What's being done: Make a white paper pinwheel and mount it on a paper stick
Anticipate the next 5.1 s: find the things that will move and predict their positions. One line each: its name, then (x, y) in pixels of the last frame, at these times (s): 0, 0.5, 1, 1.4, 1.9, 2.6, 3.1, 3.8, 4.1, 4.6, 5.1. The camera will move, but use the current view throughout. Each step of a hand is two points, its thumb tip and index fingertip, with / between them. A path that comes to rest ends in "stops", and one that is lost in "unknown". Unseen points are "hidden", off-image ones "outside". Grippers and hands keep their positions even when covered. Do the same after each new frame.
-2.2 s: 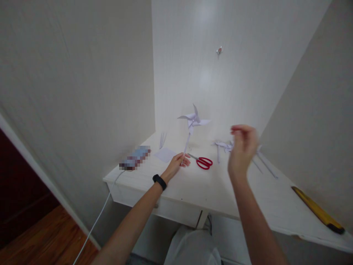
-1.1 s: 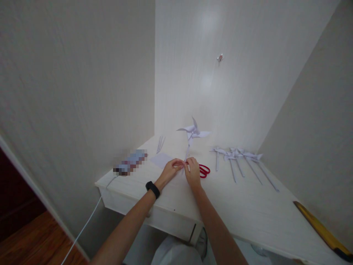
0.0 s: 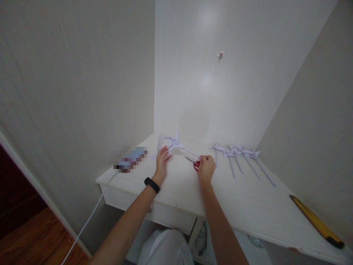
white paper pinwheel on a paper stick: (178, 146) (177, 154) (176, 154) (175, 154) (175, 154) (173, 152) (174, 151) (174, 152) (169, 160) (168, 134) (175, 133)
left hand: (169, 153)/(167, 148) (174, 153)/(171, 155) (172, 153)/(170, 154) (172, 152)/(171, 153) (172, 153)/(170, 154) (169, 151)/(165, 149) (171, 152)/(168, 149) (184, 162)/(184, 157) (186, 166)/(188, 162) (178, 155)/(179, 151) (180, 157)/(181, 150)
right hand: (201, 159)/(199, 157) (203, 160)/(199, 158) (201, 160)/(199, 158) (200, 160)/(198, 158) (200, 160)/(199, 158) (202, 163)/(199, 159) (201, 162)/(198, 160) (195, 163)/(193, 161) (189, 165)/(186, 165) (183, 167)/(182, 168) (180, 167)/(180, 170)

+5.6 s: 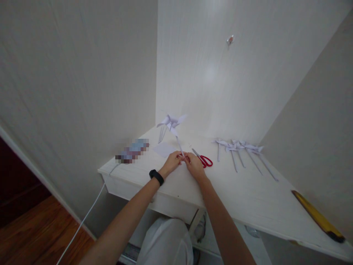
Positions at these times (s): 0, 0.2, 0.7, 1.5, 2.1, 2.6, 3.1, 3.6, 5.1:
white paper pinwheel on a paper stick: (174, 129) (173, 130) (204, 137) (197, 128) (196, 129) (197, 127) (200, 126) (185, 146) (180, 147)
left hand: (185, 157)/(188, 155) (185, 157)/(188, 155) (184, 160)/(187, 156) (184, 161)/(185, 161) (185, 162)/(184, 161) (186, 163)/(187, 161) (178, 150)/(178, 148) (171, 144)/(173, 146) (176, 147)/(175, 148)
right hand: (185, 158)/(183, 157) (186, 158)/(184, 157) (187, 158)/(185, 157) (186, 158)/(185, 158) (185, 157)/(187, 157) (187, 157)/(186, 158) (204, 155)/(201, 153) (211, 158)/(207, 152) (211, 155)/(208, 152)

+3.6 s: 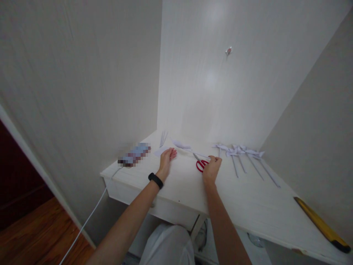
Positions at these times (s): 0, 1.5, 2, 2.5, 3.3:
white paper pinwheel on a paper stick: (186, 150) (181, 151) (179, 150) stops
left hand: (172, 148)/(174, 149) (177, 151)/(177, 152) (177, 151)/(175, 153) (179, 154)/(177, 154) (177, 149)/(172, 147)
right hand: (212, 162)/(208, 156) (211, 160)/(208, 156) (203, 157)/(202, 155) (199, 161)/(197, 156) (196, 158)/(193, 157)

